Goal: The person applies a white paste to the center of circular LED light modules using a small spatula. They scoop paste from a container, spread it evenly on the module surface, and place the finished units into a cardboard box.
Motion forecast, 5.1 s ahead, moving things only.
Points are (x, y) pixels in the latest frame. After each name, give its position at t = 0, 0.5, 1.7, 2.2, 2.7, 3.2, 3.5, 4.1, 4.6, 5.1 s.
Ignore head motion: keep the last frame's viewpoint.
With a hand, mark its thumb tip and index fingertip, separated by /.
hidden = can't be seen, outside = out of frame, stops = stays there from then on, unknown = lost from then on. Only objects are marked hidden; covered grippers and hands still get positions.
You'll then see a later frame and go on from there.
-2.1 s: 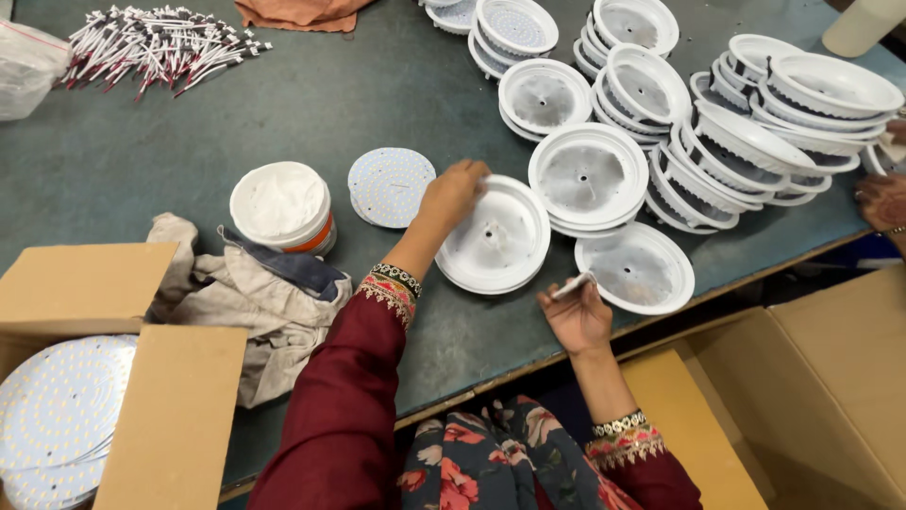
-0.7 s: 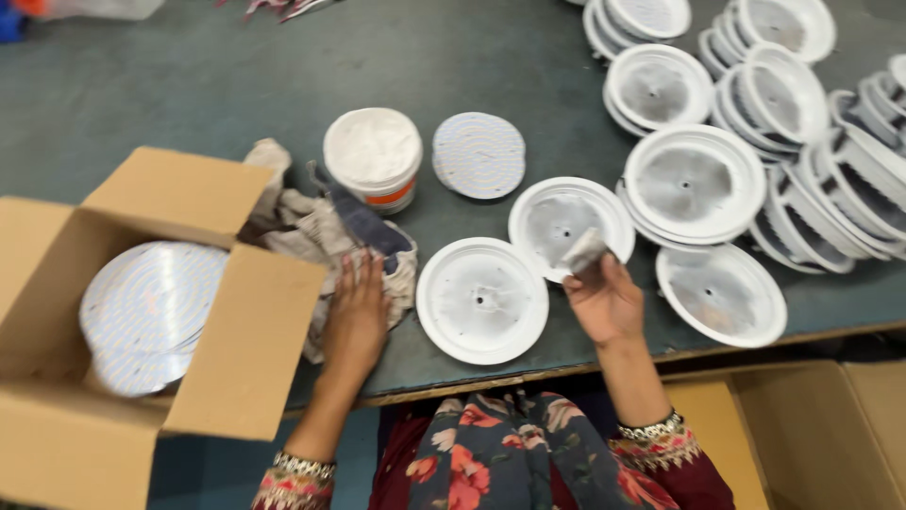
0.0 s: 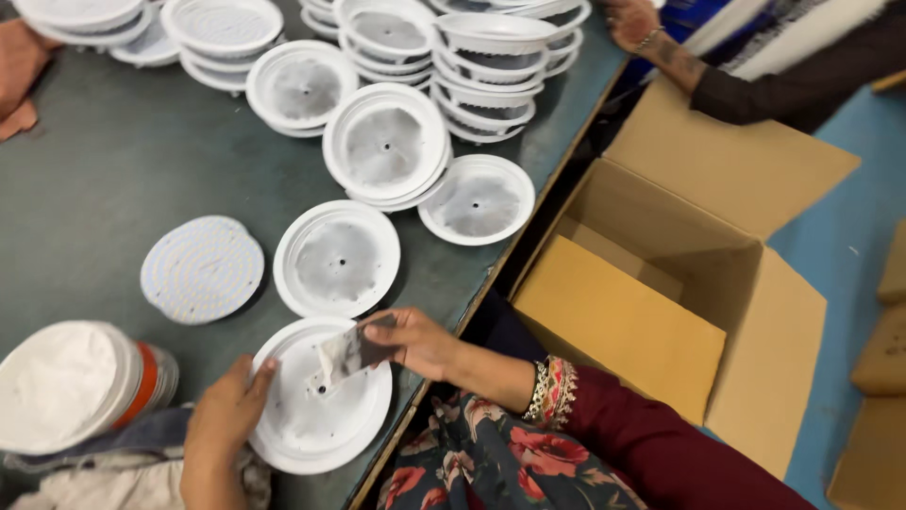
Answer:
white round lamp housing: (321, 394) (332, 394) (336, 387) (336, 385) (339, 380) (337, 382) stops
small flat metal spatula: (357, 348) (366, 335) (161, 371) (108, 360) (57, 349) (9, 339) (57, 281) (277, 382) (301, 382) (259, 392)
left hand: (270, 363)/(260, 365) (268, 358)/(281, 341) (251, 361)/(273, 353) (247, 358)/(273, 358) (253, 356)/(275, 350) (252, 358)/(271, 347) (252, 356)/(273, 354) stops
right hand: (372, 331)/(359, 328) (382, 319)/(368, 312) (211, 356)/(164, 370) (35, 372)/(13, 405) (62, 384)/(58, 410) (47, 312)/(5, 327) (73, 270)/(59, 262) (300, 373)/(277, 363) (323, 408)/(300, 393) (296, 384)/(261, 392)

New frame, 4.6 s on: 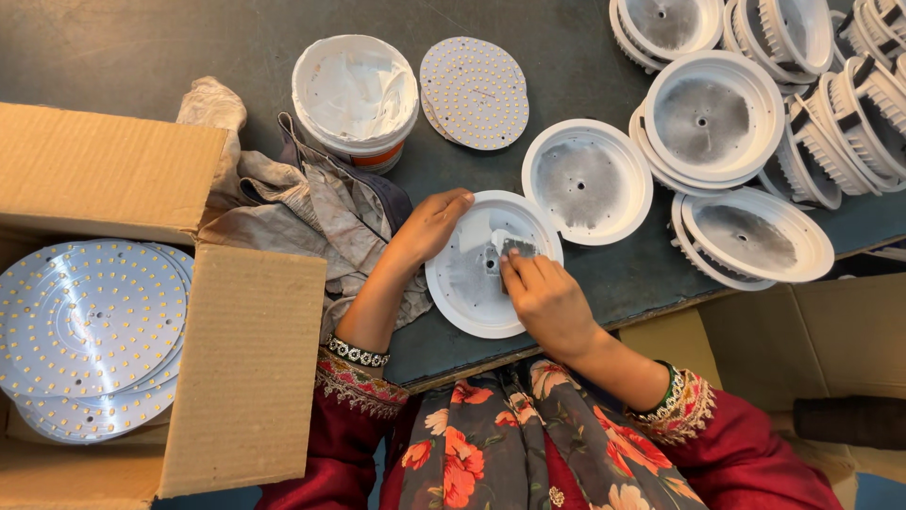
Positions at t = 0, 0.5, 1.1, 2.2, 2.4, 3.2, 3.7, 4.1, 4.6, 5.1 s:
small flat metal spatula: (514, 249) (501, 233) (495, 233) (518, 239) (525, 262) (521, 280) (457, 268) (475, 302) (463, 292) (463, 278)
right hand: (514, 282)/(507, 256) (532, 250)/(508, 235) (521, 243)/(503, 235) (539, 255)/(521, 246) (551, 282)/(523, 266) (547, 284)/(520, 277) (484, 290)/(458, 278) (503, 321)/(475, 312) (489, 302)/(463, 293) (482, 298)/(459, 282)

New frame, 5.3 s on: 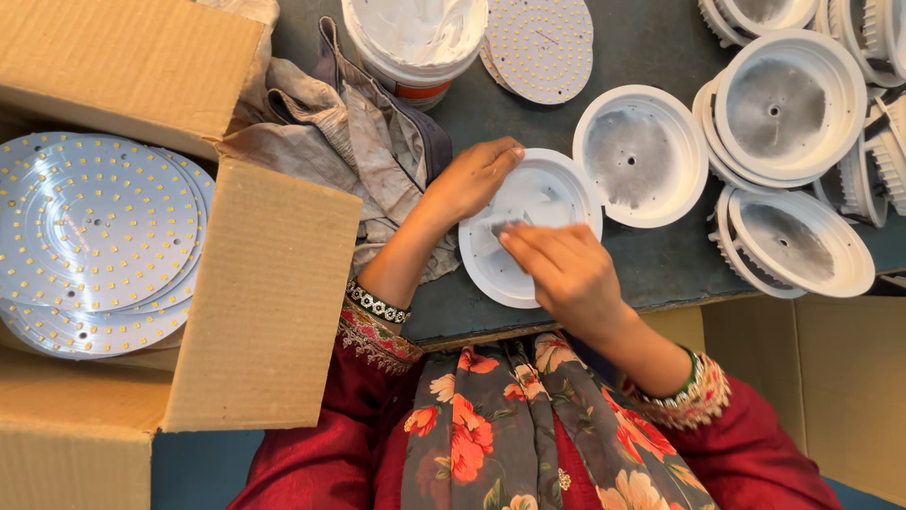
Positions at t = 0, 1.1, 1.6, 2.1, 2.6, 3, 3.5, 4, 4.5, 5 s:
small flat metal spatula: (508, 228) (595, 238) (576, 207) (555, 217) (544, 212) (580, 116) outside outside outside outside
left hand: (518, 152)/(518, 165) (485, 176)/(456, 172) (491, 143)/(485, 132) (491, 142)/(488, 136) (492, 144)/(488, 137) (494, 145)/(490, 134) (493, 139)/(489, 128) stops
right hand: (527, 259)/(505, 237) (606, 243)/(599, 226) (603, 236)/(586, 211) (585, 242)/(556, 222) (578, 232)/(552, 209) (620, 148)/(599, 117) outside outside outside outside

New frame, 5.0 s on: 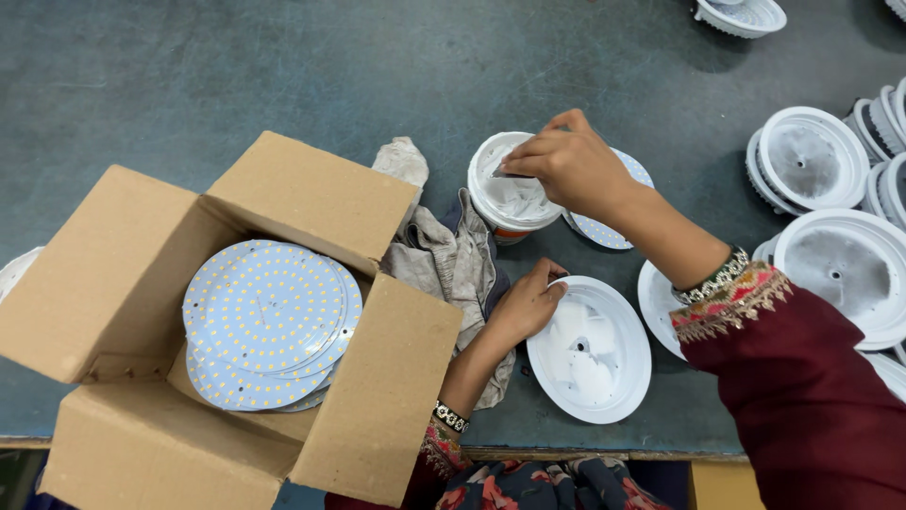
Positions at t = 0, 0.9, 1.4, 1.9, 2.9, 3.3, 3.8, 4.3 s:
small flat metal spatula: (507, 170) (584, 156) (578, 148) (591, 138) (624, 335) (611, 326) (611, 358) (606, 327)
right hand: (536, 171)/(509, 173) (602, 166)/(596, 149) (599, 155)/(586, 144) (625, 146)/(610, 134) (656, 348)/(636, 338) (638, 336)/(614, 327) (644, 377)/(618, 360) (631, 341)/(618, 329)

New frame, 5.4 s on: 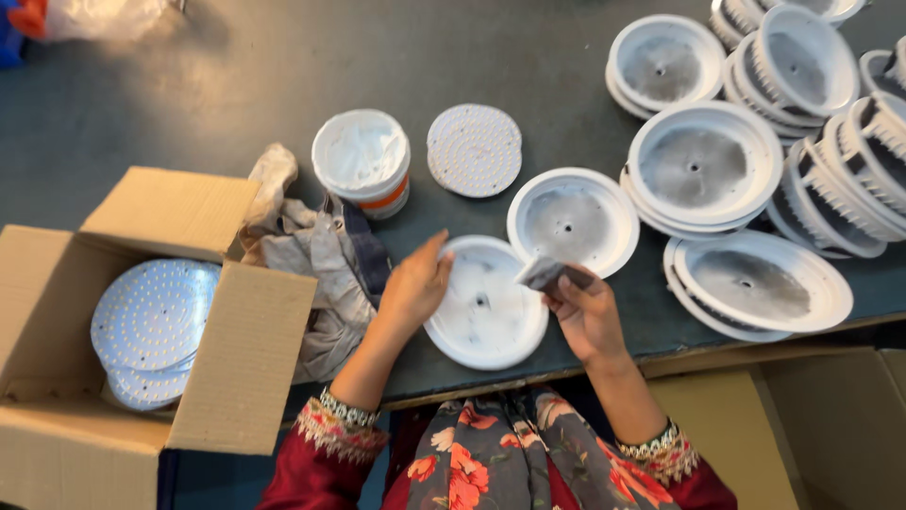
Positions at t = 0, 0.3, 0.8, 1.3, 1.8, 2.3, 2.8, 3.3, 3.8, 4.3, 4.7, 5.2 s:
small flat metal spatula: (552, 278) (565, 275) (607, 279) (557, 247) (453, 234) (444, 230) (428, 239) (445, 283) (438, 235) (450, 208) (422, 190) (456, 182)
round LED board with gray back: (474, 149) (474, 149) (464, 132) (447, 216) (433, 220) (411, 223) (410, 224) (406, 221) (409, 223) stops
left hand: (452, 249)/(442, 225) (487, 207)/(484, 153) (485, 185)/(491, 98) (385, 213)/(444, 155) (417, 273)/(418, 154) (376, 251)/(403, 161) (388, 253)/(400, 166) (388, 243)/(385, 170) (375, 243)/(402, 164) (378, 247)/(415, 160) (379, 255)/(423, 162) (378, 250)/(425, 158)
right hand: (567, 280)/(561, 263) (579, 282)/(576, 267) (619, 290)/(617, 274) (577, 261)/(573, 242) (483, 251)/(471, 233) (478, 246)/(464, 229) (458, 259)/(441, 240) (472, 301)/(460, 282) (471, 249)/(453, 230) (479, 220)/(465, 201) (449, 215)/(426, 193) (481, 197)/(471, 178)

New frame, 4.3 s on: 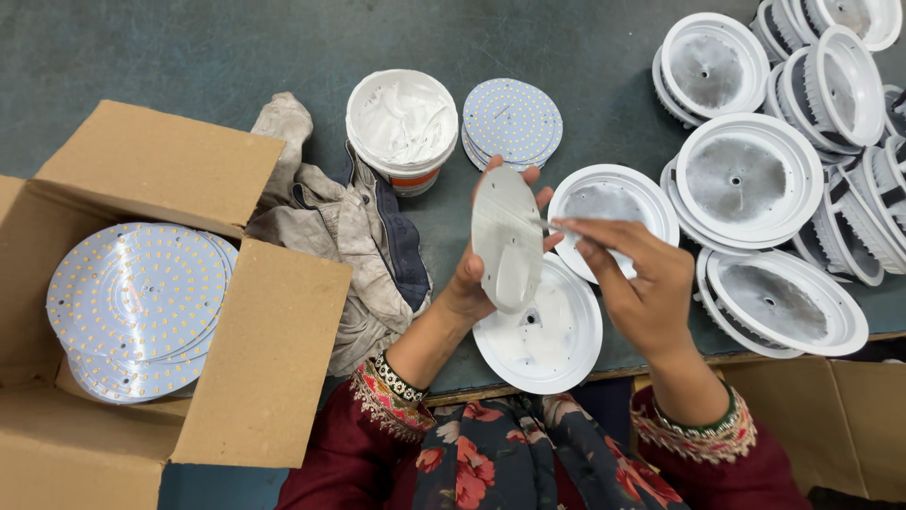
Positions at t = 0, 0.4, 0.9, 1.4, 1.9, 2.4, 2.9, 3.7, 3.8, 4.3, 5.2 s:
small flat metal spatula: (549, 225) (517, 200) (560, 198) (541, 205) (537, 193) (526, 211) (524, 280) (531, 289) (559, 279) (429, 140) hidden
round LED board with gray back: (507, 239) (506, 245) (507, 238) (512, 242) (516, 242) (505, 243) (500, 239) (498, 238) (500, 239) (528, 247) (517, 239)
left hand: (474, 264)/(495, 158) (476, 275)/(504, 161) (475, 269)/(507, 158) (486, 277)/(516, 164) (485, 276)/(518, 165) (462, 248)/(507, 160) (459, 235)/(496, 160) (454, 236)/(496, 163) (456, 237)/(500, 164) (499, 213)/(553, 177) (490, 203)/(548, 172)
right hand: (581, 244)/(572, 222) (541, 231)/(526, 205) (586, 219)/(581, 197) (562, 225)/(556, 203) (559, 224)/(553, 201) (564, 236)/(552, 221) (550, 302)/(542, 288) (563, 312)/(551, 294) (589, 299)/(581, 280) (471, 131)/(439, 132) (468, 108)/(465, 107)

